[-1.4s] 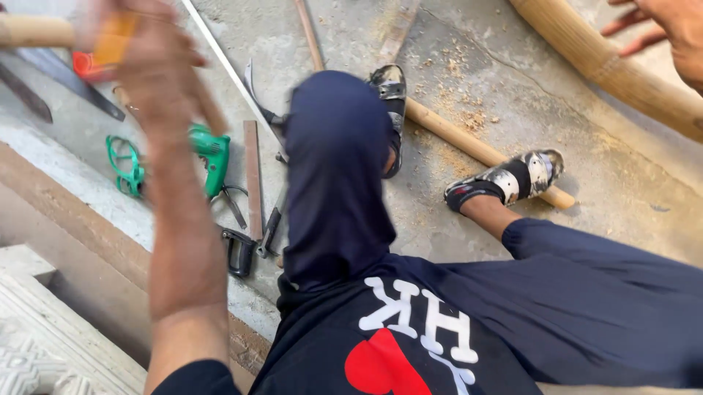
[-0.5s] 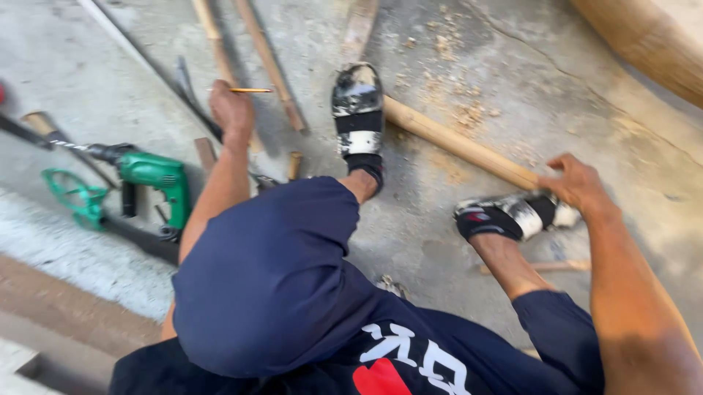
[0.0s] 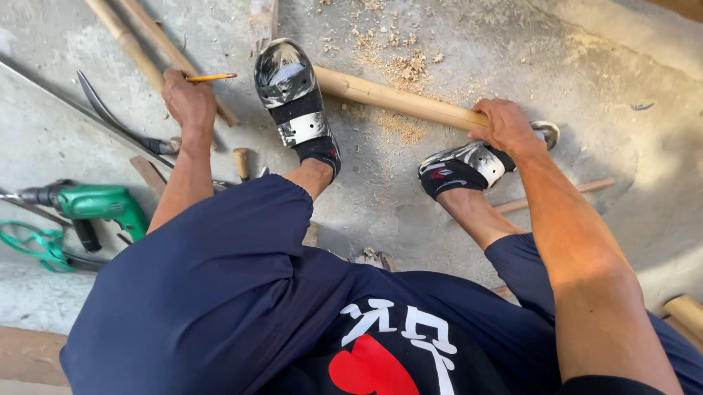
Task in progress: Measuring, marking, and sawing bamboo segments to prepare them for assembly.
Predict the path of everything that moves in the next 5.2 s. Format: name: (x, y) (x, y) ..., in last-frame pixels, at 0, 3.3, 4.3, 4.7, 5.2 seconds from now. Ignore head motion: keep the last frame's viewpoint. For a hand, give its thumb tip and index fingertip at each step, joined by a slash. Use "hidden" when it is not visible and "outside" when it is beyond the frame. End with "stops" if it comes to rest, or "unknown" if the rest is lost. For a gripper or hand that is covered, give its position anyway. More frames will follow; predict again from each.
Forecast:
yellow pencil: (211, 78) outside (476, 202) stops
thin bamboo stick: (137, 53) outside outside outside outside
thick pale bamboo segment: (404, 102) (393, 136) stops
left hand: (194, 76)/(183, 80) outside (492, 188)/(484, 173) (494, 195)/(487, 175) (492, 196)/(486, 176)
right hand: (468, 136)/(474, 110) outside outside outside outside

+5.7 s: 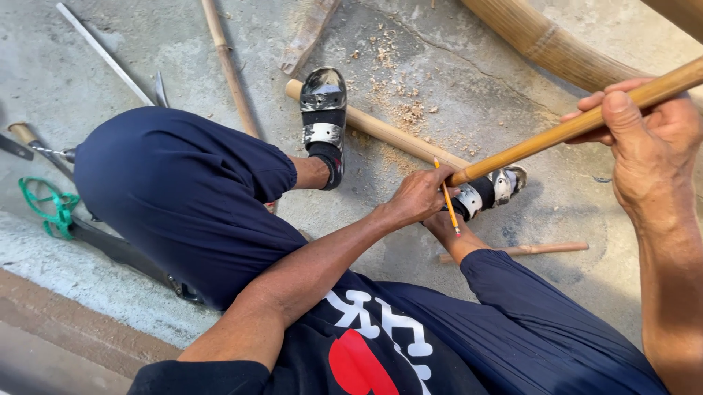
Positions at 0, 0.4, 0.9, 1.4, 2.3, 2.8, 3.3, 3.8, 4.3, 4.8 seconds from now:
yellow pencil: (447, 196) (445, 197) (441, 195) (429, 172) (436, 185) (423, 180) (405, 186) (425, 187) hidden hidden
thin bamboo stick: (579, 124) (567, 129) (566, 127) (565, 129) (589, 124) (526, 150) (514, 173) (521, 180) (536, 182) hidden
left hand: (458, 191)/(455, 176) (456, 193)/(452, 178) (451, 190)/(449, 176) (433, 167)/(440, 155) (439, 173)/(442, 156) (418, 172)/(430, 163) (401, 178)/(414, 175) (425, 186)/(434, 179) (437, 194)/(446, 180) (420, 209)/(427, 192)
right hand: (615, 93)/(604, 93) (605, 93)/(598, 93) (652, 89)/(638, 84) (693, 102)/(667, 99) (625, 120)/(640, 95) (503, 160)/(515, 157) (523, 180)/(532, 174) (516, 191)/(523, 192) (535, 192)/(520, 189) (580, 168)/(543, 193)

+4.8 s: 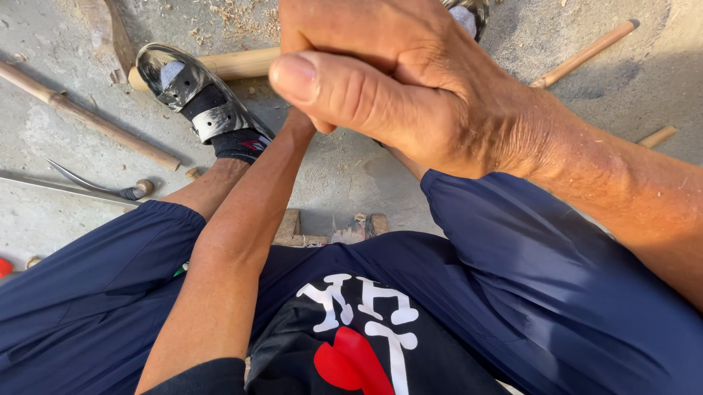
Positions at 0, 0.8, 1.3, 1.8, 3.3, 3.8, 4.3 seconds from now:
yellow pencil: hidden hidden (301, 72) (224, 64) (331, 58) (344, 69) (284, 84)
thin bamboo stick: hidden hidden (267, 115) (332, 125) hidden (281, 92) (285, 147)
left hand: (371, 97)/(364, 71) (370, 83)/(353, 53) (299, 65)/(295, 61) (220, 54)/(240, 44) (363, 82)/(356, 60) (360, 79)/(357, 60) (302, 71)/(304, 57)
right hand: (309, 79)/(345, 118) (320, 83)/(353, 132) (331, 116)/(355, 141) (444, 115)/(447, 136) (304, 127)/(348, 148) (303, 137)/(349, 161) (337, 162)/(379, 189)

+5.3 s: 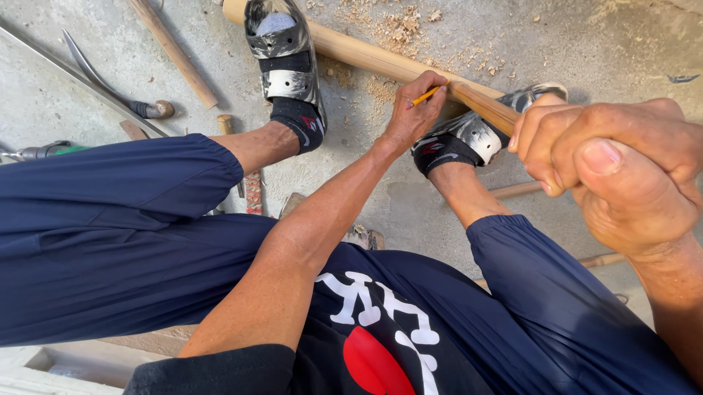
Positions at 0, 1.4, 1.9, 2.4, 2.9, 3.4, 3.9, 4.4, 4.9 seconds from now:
yellow pencil: (425, 97) (441, 124) (427, 116) (480, 50) (480, 52) (480, 54) (480, 56) (465, 58) (490, 58)
thin bamboo stick: (489, 110) (527, 106) (535, 103) (606, 95) (620, 87) (588, 97) (580, 102) (574, 102) (573, 99)
left hand: (445, 89)/(445, 86) (441, 128)/(456, 102) (438, 107)/(451, 88) (491, 56)/(480, 54) (489, 81)/(479, 65) (477, 62)/(472, 59) (481, 72)/(472, 62) (477, 49)/(461, 55) (489, 71)/(469, 70)
right hand: (588, 140)/(572, 186) (590, 154)/(562, 185) (597, 158)/(568, 188) (657, 123)/(614, 171) (694, 113)/(627, 165) (685, 96)/(619, 153) (645, 101)/(615, 138) (650, 97)/(632, 141) (643, 103)/(627, 142)

